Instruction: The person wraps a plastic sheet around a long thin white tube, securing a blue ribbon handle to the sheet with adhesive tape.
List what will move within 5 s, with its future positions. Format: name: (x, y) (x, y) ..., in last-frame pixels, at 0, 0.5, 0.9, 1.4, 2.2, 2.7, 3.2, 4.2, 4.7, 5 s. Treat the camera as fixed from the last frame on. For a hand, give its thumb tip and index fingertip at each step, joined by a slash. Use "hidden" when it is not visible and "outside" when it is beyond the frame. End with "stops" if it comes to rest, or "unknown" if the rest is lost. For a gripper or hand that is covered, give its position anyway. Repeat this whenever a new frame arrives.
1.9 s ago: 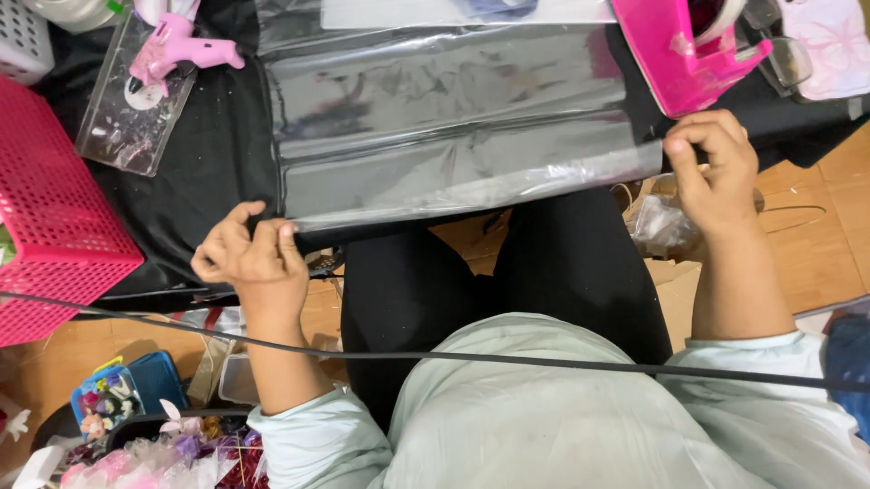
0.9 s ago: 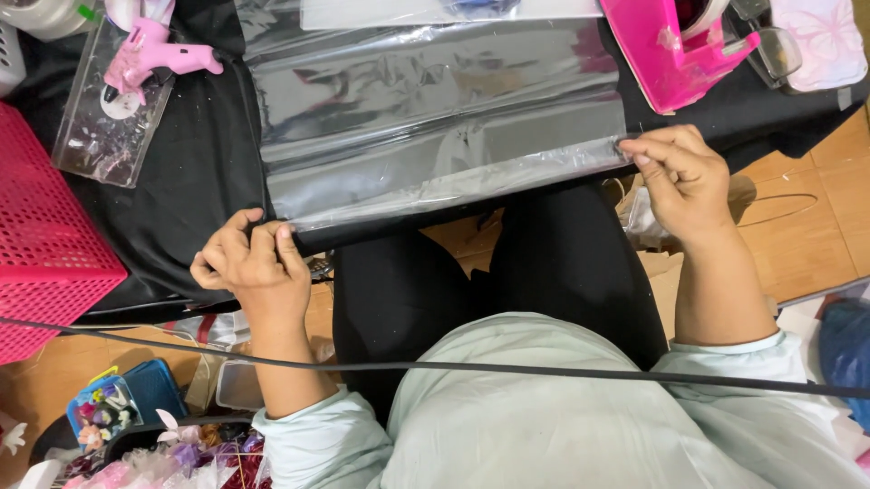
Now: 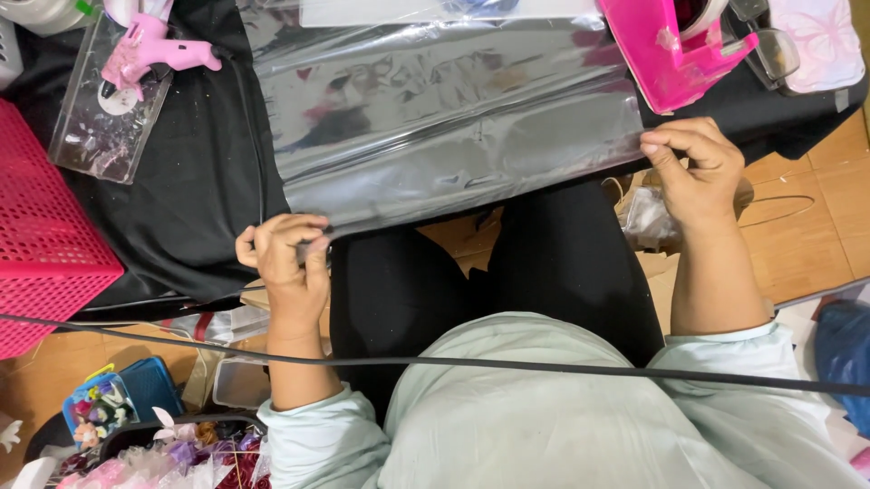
pink tape dispenser: (673, 49) (673, 49) (673, 49) (673, 49) (673, 49) (679, 44) (781, 48) (740, 48) stops
left hand: (319, 234)/(317, 239) (301, 213)/(305, 228) (296, 216)/(300, 226) (286, 206)/(286, 207) (311, 210)/(307, 203) (306, 211)/(307, 203) (303, 213)/(304, 203) (307, 214)/(308, 201) (310, 213)/(312, 209) (310, 211)/(308, 214)
right hand: (643, 138)/(647, 138) (638, 137)/(630, 129) (643, 134)/(631, 125) (667, 116)/(665, 91) (621, 152)/(622, 142) (674, 88)/(799, 27) (776, 82)/(858, 41) (605, 170)/(614, 144) (624, 143)/(625, 142) (630, 133)/(629, 137)

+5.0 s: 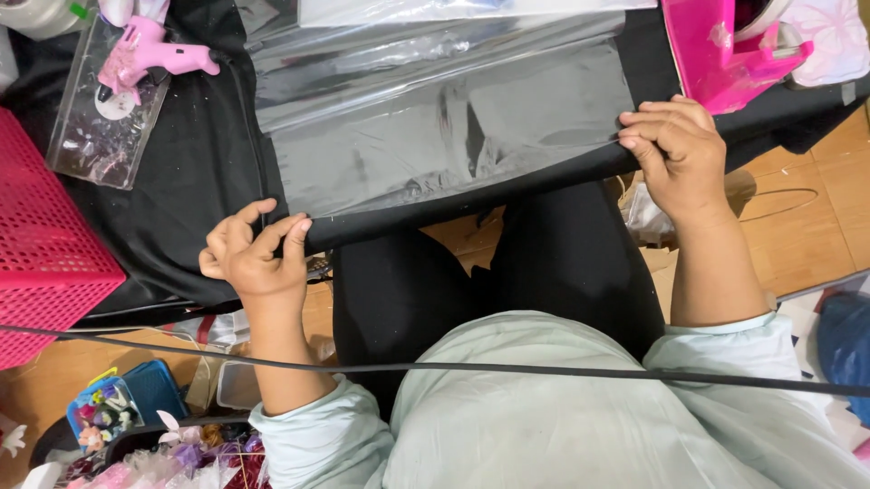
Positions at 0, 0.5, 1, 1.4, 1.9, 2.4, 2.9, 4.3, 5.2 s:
left hand: (305, 216)/(303, 219) (313, 215)/(301, 225) (310, 216)/(291, 223) (307, 216)/(311, 214) (303, 211)/(310, 220) (294, 210)/(301, 219) (306, 199)/(294, 223) (293, 200)/(303, 214) (305, 206)/(300, 207)
right hand: (625, 133)/(624, 137) (625, 125)/(634, 129) (623, 126)/(638, 120) (635, 128)/(618, 131) (622, 130)/(624, 126) (647, 117)/(641, 132) (634, 123)/(648, 122) (635, 101)/(634, 123) (626, 120)/(639, 112)

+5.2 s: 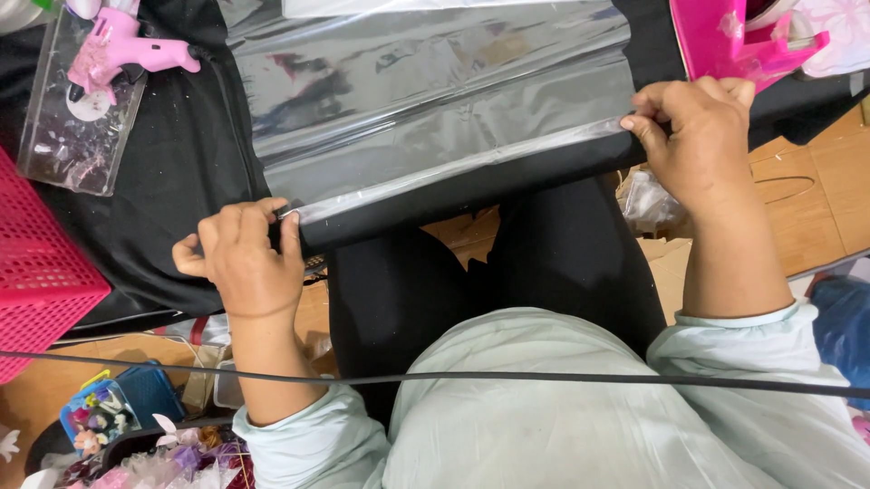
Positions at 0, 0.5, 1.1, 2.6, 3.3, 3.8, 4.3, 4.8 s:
left hand: (290, 212)/(286, 214) (305, 219)/(304, 211) (264, 221)/(298, 211) (302, 222)/(297, 210) (264, 231)/(291, 223) (273, 224)/(293, 220) (287, 230)/(301, 214) (271, 220)/(296, 213)
right hand: (621, 116)/(634, 107) (621, 124)/(618, 115) (645, 94)/(636, 119) (613, 148)/(613, 125) (634, 116)/(635, 125) (635, 123)/(619, 127) (636, 135)/(619, 133) (626, 112)/(627, 124)

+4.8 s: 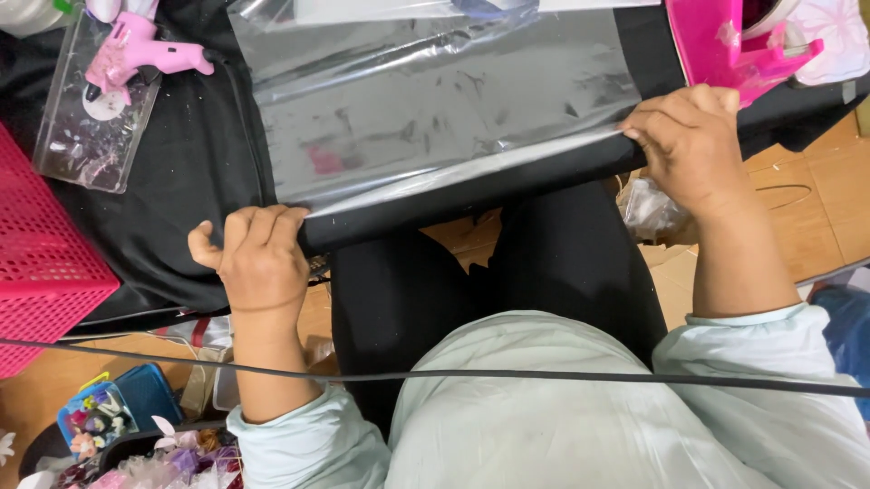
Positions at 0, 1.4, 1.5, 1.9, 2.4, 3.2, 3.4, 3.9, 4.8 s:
clear plastic sheet: (446, 102) (456, 115) (454, 118) (458, 122) (448, 137) (449, 143) (452, 144) (453, 145) (455, 151)
blue ribbon: (492, 11) (498, 31) (500, 34) (515, 36) (498, 58) (507, 86) (510, 89) (517, 100) (523, 121)
left hand: (278, 219)/(302, 213) (439, 200)/(418, 180) (438, 201)/(416, 188) (451, 200)/(440, 201) (427, 214)/(428, 225) (422, 219)/(425, 221) (426, 225)/(424, 221) (425, 227)/(424, 230) (438, 243)/(429, 242)
right hand: (624, 118)/(625, 130) (517, 195)/(515, 155) (494, 193)/(497, 157) (495, 183)/(510, 177) (524, 160)/(531, 182) (525, 173)/(527, 186) (525, 177)/(528, 190) (531, 172)/(535, 192) (522, 201)/(532, 198)

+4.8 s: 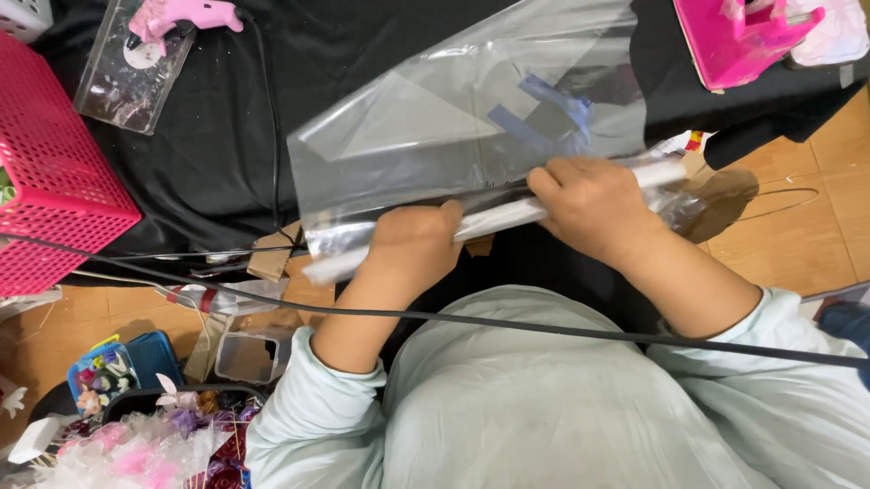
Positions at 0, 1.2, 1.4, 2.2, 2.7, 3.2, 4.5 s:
clear plastic sheet: (476, 143) (481, 154) (481, 163) (489, 164) (487, 169) (498, 206) (510, 196)
left hand: (454, 232)/(444, 231) (431, 214)/(428, 228) (430, 212)/(427, 224) (435, 215)/(427, 221) (422, 203)/(422, 220) (432, 199)/(427, 207) (469, 210)/(434, 205)
right hand: (538, 195)/(548, 193) (558, 179)/(574, 186) (544, 192)/(565, 182) (567, 185)/(578, 190) (577, 190)/(583, 179) (571, 193)/(588, 189) (547, 198)/(596, 182)

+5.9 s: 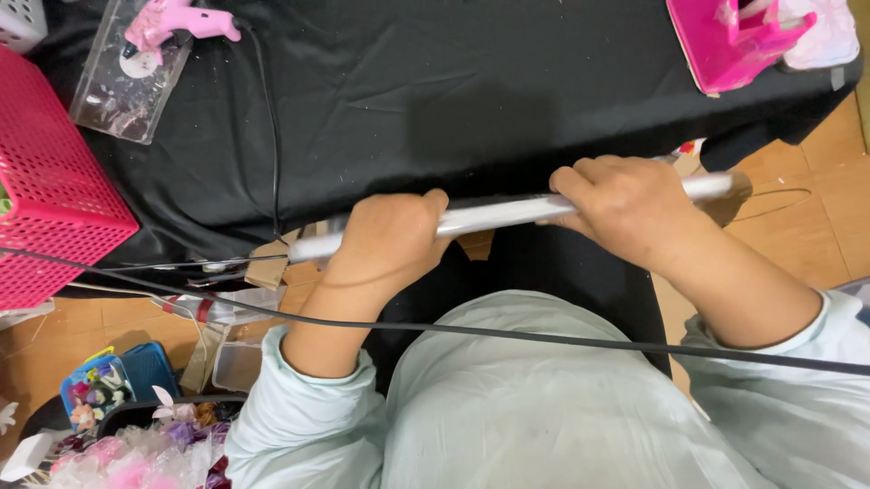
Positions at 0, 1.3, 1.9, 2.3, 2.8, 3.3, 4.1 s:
clear plastic sheet: (503, 215) (503, 198) (493, 204) (490, 202) (500, 203) (510, 202) (507, 201)
left hand: (440, 226)/(429, 223) (445, 216)/(427, 212) (434, 217)/(421, 217) (424, 196)/(417, 211) (450, 229)/(425, 211) (459, 238)/(427, 224) (442, 230)/(412, 219)
right hand: (545, 218)/(568, 198) (554, 193)/(562, 173) (549, 204)/(563, 176) (543, 206)/(568, 177) (553, 206)/(575, 174) (546, 201)/(576, 168) (551, 208)/(584, 176)

